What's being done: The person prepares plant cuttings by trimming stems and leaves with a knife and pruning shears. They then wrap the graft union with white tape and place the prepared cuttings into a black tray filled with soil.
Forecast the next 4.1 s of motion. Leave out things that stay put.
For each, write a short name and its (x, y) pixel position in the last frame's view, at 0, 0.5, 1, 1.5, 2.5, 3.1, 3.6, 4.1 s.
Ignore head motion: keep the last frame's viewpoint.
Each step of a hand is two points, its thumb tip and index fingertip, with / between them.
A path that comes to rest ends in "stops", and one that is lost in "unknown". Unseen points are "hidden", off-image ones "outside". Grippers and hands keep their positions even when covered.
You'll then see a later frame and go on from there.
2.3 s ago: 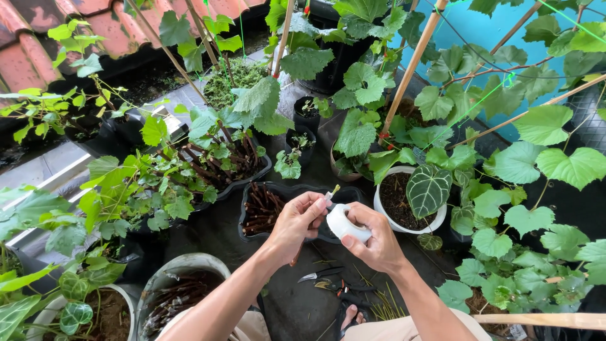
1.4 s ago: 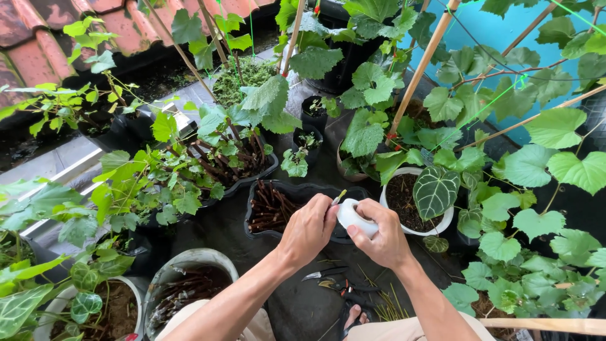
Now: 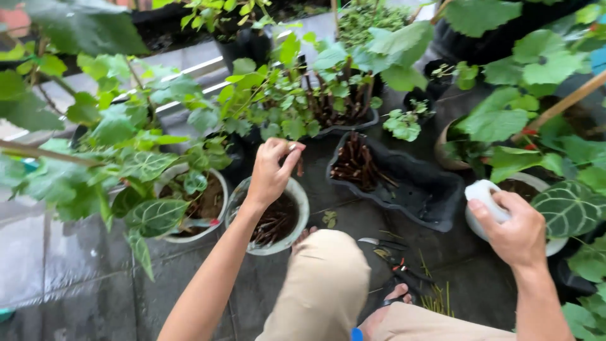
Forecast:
white tape roll: (486, 199) (462, 203) (395, 256) (383, 247) stops
grafted cutting with green tip: (299, 163) (273, 198) hidden hidden hidden hidden hidden hidden
brown woody cutting: hidden hidden hidden hidden hidden (397, 164) (419, 164) (413, 161)
left hand: (299, 147)/(298, 173) (270, 197)/(271, 194) (282, 181)/(284, 174) (425, 113)/(425, 124) (399, 98)/(411, 110) (408, 146)/(408, 143) (414, 168)/(413, 165) (403, 171)/(406, 163)
right hand: (476, 203)/(487, 204) (452, 208)/(467, 220) (387, 269)/(401, 249) (376, 209)/(380, 222) (371, 155)/(376, 149) (421, 140)/(419, 143) (411, 214)/(409, 228) (403, 273)/(411, 262)

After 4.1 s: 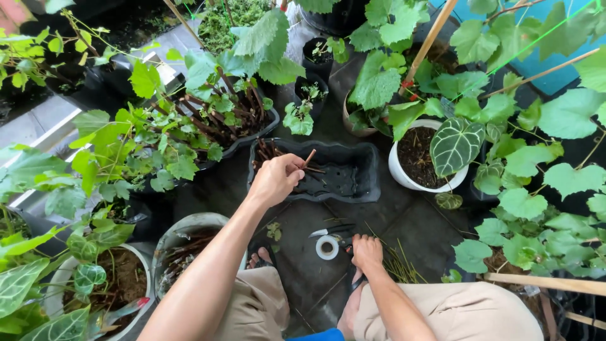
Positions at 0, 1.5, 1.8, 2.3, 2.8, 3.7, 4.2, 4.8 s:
brown woody cutting: (307, 161) (311, 174) (311, 174) (311, 175) (311, 179) (311, 166) (307, 171) (341, 180)
pruning shears: (348, 247) (338, 190) (338, 189) (338, 190) (340, 189) (336, 266) stops
black-handled grafting knife: (330, 230) (330, 230) (330, 230) (330, 230) (330, 230) (330, 230) (319, 221) (394, 159)
left hand: (301, 175)/(302, 165) (305, 181)/(308, 177) (305, 182)/(308, 177) (305, 182)/(308, 178) (307, 185)/(308, 181) (312, 173)/(322, 160) (312, 152)/(320, 142) (344, 154)/(364, 138)
right hand: (356, 252)/(359, 239) (339, 200)/(346, 208) (340, 199)/(348, 208) (342, 200)/(350, 212) (339, 195)/(352, 207) (338, 235)/(337, 222) (319, 225)/(325, 224) (396, 166)/(367, 145)

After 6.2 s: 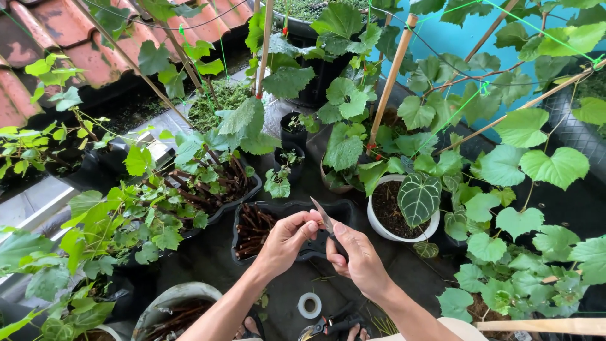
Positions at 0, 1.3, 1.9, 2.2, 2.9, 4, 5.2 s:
left hand: (316, 223)/(324, 225) (321, 224)/(327, 231) (319, 222)/(319, 222) (316, 223)/(319, 225) (316, 224)/(321, 226) (314, 229)/(313, 230) (319, 228)/(322, 226)
right hand: (335, 227)/(311, 215) (340, 227)/(317, 211) (340, 230)/(320, 209) (336, 230)/(319, 208) (338, 230)/(319, 207) (335, 236)/(316, 213) (340, 230)/(320, 205)

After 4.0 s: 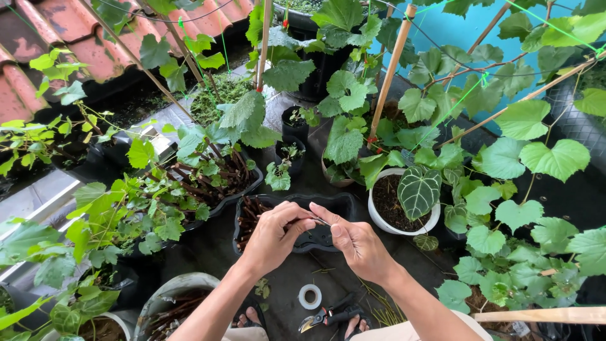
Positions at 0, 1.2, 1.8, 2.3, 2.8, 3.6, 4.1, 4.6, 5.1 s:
left hand: (313, 221)/(312, 223) (318, 220)/(321, 219) (320, 222)/(323, 223) (317, 223)/(316, 224) (313, 224)/(310, 224) (316, 223)/(316, 218) (323, 223)/(323, 219) (325, 225)/(324, 222) (326, 221)/(325, 216)
right hand: (333, 228)/(315, 205) (338, 222)/(319, 198) (338, 223)/(317, 200) (333, 227)/(331, 251) (329, 228)/(311, 206) (329, 217)/(317, 218) (326, 220)/(333, 232) stops

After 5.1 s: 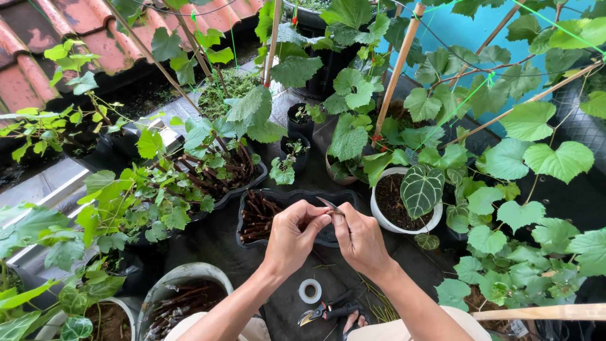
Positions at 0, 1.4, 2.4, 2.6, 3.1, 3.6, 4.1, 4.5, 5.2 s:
brown woody cutting: (312, 217) (306, 218) (307, 217) (308, 218) (309, 216) (315, 217) (315, 214) (313, 216) (305, 199)
black-handled grafting knife: (333, 207) (327, 210) (325, 211) (327, 206) (327, 206) (330, 212) (329, 205) (326, 207) (349, 216)
left hand: (329, 215)/(328, 210) (327, 215)/(324, 212) (323, 216)/(321, 213) (326, 215)/(324, 212) (327, 216)/(327, 210) (331, 217)/(332, 212) (326, 214)/(327, 209) (326, 216)/(326, 213) (307, 202)/(308, 200)

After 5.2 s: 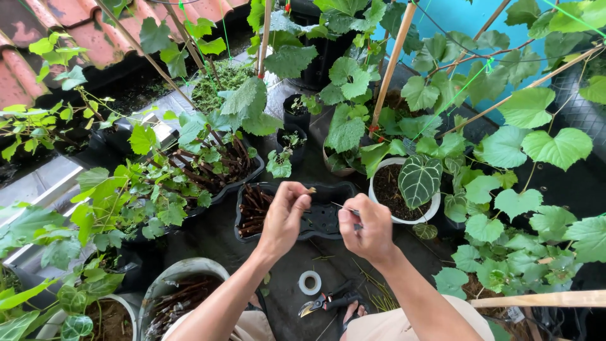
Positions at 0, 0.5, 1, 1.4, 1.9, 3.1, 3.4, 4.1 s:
brown woody cutting: (303, 193) (314, 206) (304, 202) (312, 212) (305, 212) (289, 198) (277, 208) (269, 198)
black-handled grafting knife: (347, 210) (364, 191) (343, 199) (319, 268) (318, 285) stops
thin green stem: hidden hidden hidden hidden hidden (305, 257) (281, 224) (287, 201)
left hand: (306, 197)/(306, 194) (323, 208)/(319, 204) (319, 204)/(314, 199) (326, 216)/(319, 213) (314, 215)/(314, 210) (295, 209)/(293, 205) (276, 212)/(276, 212) (276, 209)/(276, 208)
right hand: (342, 211)/(342, 212) (360, 196)/(351, 186) (340, 202)/(344, 207) (324, 271)/(327, 268) (326, 270)/(330, 267) (313, 262)/(314, 261) (289, 230)/(288, 227) (326, 314)/(324, 287)

